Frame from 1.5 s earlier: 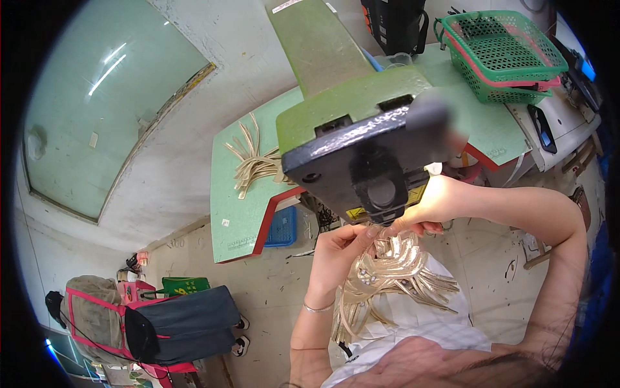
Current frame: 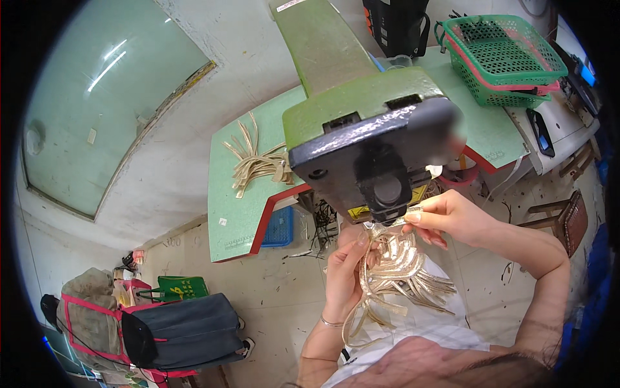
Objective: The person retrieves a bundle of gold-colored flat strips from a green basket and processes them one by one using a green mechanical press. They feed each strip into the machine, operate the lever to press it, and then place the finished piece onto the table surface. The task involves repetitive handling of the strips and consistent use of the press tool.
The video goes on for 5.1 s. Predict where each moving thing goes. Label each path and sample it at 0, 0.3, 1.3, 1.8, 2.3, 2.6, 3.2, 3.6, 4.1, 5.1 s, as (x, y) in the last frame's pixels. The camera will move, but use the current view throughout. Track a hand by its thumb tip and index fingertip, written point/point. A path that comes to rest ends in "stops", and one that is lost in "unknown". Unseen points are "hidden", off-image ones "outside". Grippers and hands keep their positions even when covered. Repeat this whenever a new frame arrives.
gold flat strip piece: (376, 232) (377, 230) (362, 236) (208, 172) hidden hidden hidden hidden hidden hidden
gold flat strip piece: hidden hidden hidden hidden (374, 271) (391, 258) (400, 222) (358, 227) (343, 226) (399, 225)
left hand: (360, 239)/(375, 243) (374, 237)/(384, 239) (348, 251)/(360, 256) (252, 142)/(246, 153) (329, 212)/(322, 201) (376, 261)/(380, 272) (377, 231)/(393, 241) (298, 221)/(310, 216) (397, 229)/(405, 228) (388, 237)/(397, 232)
right hand: (412, 218)/(408, 234) (415, 214)/(412, 230) (387, 228)/(383, 240) (382, 272)/(384, 263) (382, 278)/(384, 271) (415, 259)/(411, 253) (415, 192)/(404, 174) (416, 208)/(404, 190) (402, 223)/(379, 195) (420, 221)/(425, 222)

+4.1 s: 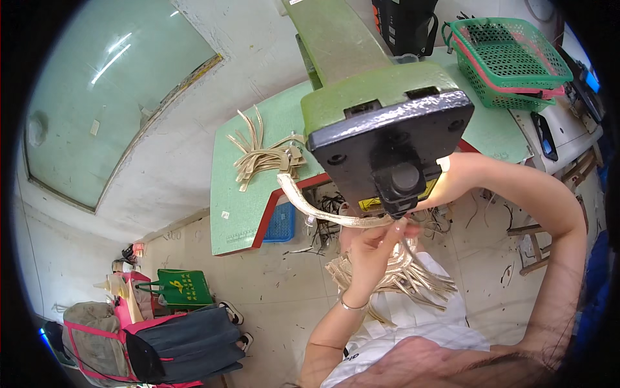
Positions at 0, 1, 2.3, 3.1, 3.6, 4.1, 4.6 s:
gold flat strip piece: (347, 221) (402, 222) (410, 207) (367, 228) (375, 224) (380, 226) (243, 223)
left hand: (401, 226)/(408, 225) (392, 234)/(400, 230) (374, 229)/(378, 234) (334, 245)/(345, 256) (343, 237)/(339, 231) (369, 234)/(366, 239) (246, 218)/(257, 219)
right hand: (406, 220)/(383, 191) (424, 219)/(429, 220) (435, 216)/(442, 218) (412, 210)/(410, 219) (398, 218)/(411, 221) (409, 225)/(422, 227) (455, 185)/(452, 182)

